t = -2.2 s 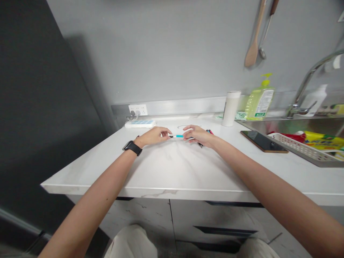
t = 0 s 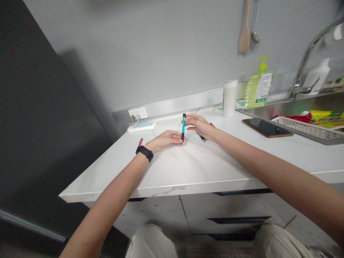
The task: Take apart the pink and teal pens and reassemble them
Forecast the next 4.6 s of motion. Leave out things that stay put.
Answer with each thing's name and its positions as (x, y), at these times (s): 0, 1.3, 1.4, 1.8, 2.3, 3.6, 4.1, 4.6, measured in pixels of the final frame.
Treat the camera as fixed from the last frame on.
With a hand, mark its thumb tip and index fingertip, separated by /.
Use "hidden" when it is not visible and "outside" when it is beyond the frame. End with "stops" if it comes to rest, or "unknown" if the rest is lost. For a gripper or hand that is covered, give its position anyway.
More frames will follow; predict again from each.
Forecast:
right hand: (183, 122)/(184, 118) (180, 128)/(181, 124) (182, 126)/(181, 125) (182, 126)/(179, 120) (180, 125)/(182, 126) (179, 122)/(185, 126) (180, 123)/(181, 128) (179, 124)/(185, 128)

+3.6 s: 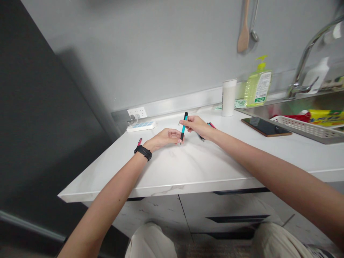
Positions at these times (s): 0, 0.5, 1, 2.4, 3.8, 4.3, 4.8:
teal pen barrel: (184, 124) (181, 123) (183, 122) (190, 130) hidden hidden hidden
left hand: (183, 143)/(185, 139) (183, 141)/(184, 136) (184, 141)/(185, 138) (173, 145)/(167, 149) stops
right hand: (178, 122)/(184, 126) (179, 123)/(180, 127) (177, 124)/(184, 127) (193, 131)/(190, 129) (197, 135)/(196, 137) (196, 132)/(196, 134) (198, 136)/(196, 136)

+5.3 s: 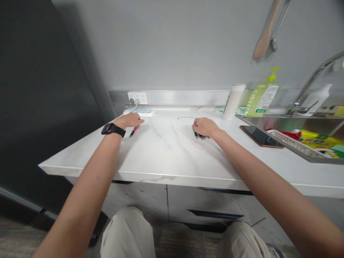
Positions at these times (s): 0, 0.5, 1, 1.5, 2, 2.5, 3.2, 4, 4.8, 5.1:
pink pen barrel: (136, 127) (152, 115) (175, 126) (182, 124) (182, 125) (184, 124) (182, 124) (182, 124) (189, 126) (189, 127)
black pen grip tip: (132, 134) (142, 124) (164, 125) (166, 123) (168, 122) (171, 128) (169, 126) (169, 127) (160, 130) (160, 130)
left hand: (144, 122)/(138, 126) (149, 122)/(144, 126) (168, 126)/(167, 126) (167, 126)/(167, 121) (168, 122)/(167, 122) (170, 132)/(169, 123) (171, 130)/(170, 124) (172, 129)/(170, 123) (161, 132)/(164, 132) (161, 132)/(164, 132)
right hand: (194, 127)/(195, 127) (187, 127)/(186, 128) (179, 126)/(179, 128) (184, 124)/(183, 126) (182, 124)/(183, 125) (183, 127)/(185, 122) (183, 127)/(184, 122) (182, 126)/(183, 122) (191, 125)/(187, 123) (192, 125)/(186, 123)

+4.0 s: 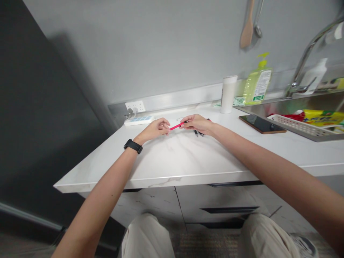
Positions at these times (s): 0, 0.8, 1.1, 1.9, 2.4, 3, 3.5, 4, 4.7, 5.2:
pink pen barrel: (179, 125) (187, 126) (187, 127) (183, 132) stops
black pen grip tip: (168, 130) (161, 134) (161, 134) (162, 134) (162, 135) hidden hidden (165, 137) stops
white ink refill: hidden (168, 134) (169, 134) (169, 134) (170, 134) (169, 134) (173, 134) (180, 122) (185, 121) (184, 121)
left hand: (171, 132)/(169, 126) (162, 136)/(165, 136) (162, 136)/(164, 136) (163, 136)/(166, 136) (163, 137)/(165, 137) (163, 137)/(166, 137) (169, 137)/(171, 134) (173, 134)/(171, 131) (170, 136)/(169, 129) (171, 133)/(166, 125)
right hand: (180, 127)/(181, 123) (190, 124)/(185, 123) (190, 124)/(184, 123) (185, 134)/(182, 133) (180, 134)/(178, 132) (183, 134)/(180, 134) (178, 134)/(176, 128) (178, 126)/(176, 124) (183, 122)/(182, 122) (181, 122)/(179, 123)

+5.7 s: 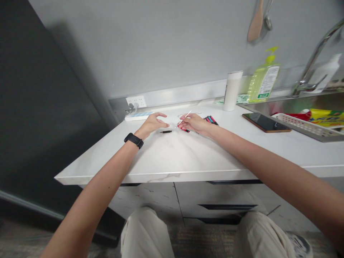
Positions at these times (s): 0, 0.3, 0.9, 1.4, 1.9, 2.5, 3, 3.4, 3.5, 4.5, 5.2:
black pen grip tip: (167, 132) (167, 132) (167, 132) (167, 132) (167, 132) (167, 132) (167, 132) (167, 132) (167, 132) (167, 132) (157, 126)
left hand: (171, 127)/(168, 118) (171, 125)/(169, 120) (171, 128)/(169, 121) (170, 127)/(168, 121) (170, 127)/(168, 121) (170, 126)/(170, 120) (169, 127)/(167, 121) (168, 126)/(167, 120) (167, 124)/(166, 120) (163, 131)/(166, 128) (154, 129)/(159, 124)

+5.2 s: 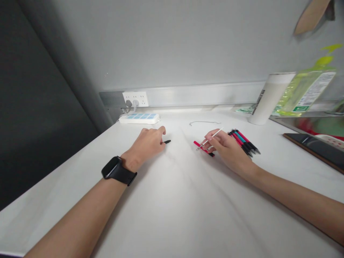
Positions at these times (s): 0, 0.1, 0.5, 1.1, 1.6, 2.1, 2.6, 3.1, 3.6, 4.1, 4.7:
black pen grip tip: (167, 142) (166, 143) (166, 143) (164, 142) (162, 142) (162, 142) (162, 142) (166, 147) (170, 151) (174, 154) (178, 152)
white ink refill: (210, 138) (211, 138) (210, 138) (209, 138) (209, 138) (208, 138) (207, 139) (207, 138) (215, 133) (203, 161) hidden
left hand: (161, 144)/(167, 136) (162, 145)/(167, 139) (178, 154)/(175, 144) (189, 164)/(186, 143) (171, 144)/(172, 135) (156, 128)/(157, 124) (160, 143)/(165, 134) (192, 153)/(191, 143) (185, 151)/(188, 144) (173, 155)/(180, 148) (174, 154)/(179, 153)
right hand: (206, 135)/(206, 139) (206, 135)/(206, 139) (207, 135)/(207, 138) (207, 135)/(205, 137) (207, 135)/(205, 138) (206, 136)/(205, 138) (205, 136)/(205, 138) (201, 136)/(204, 139) (209, 131)/(209, 133) (197, 154)/(193, 147) (191, 162)/(184, 161)

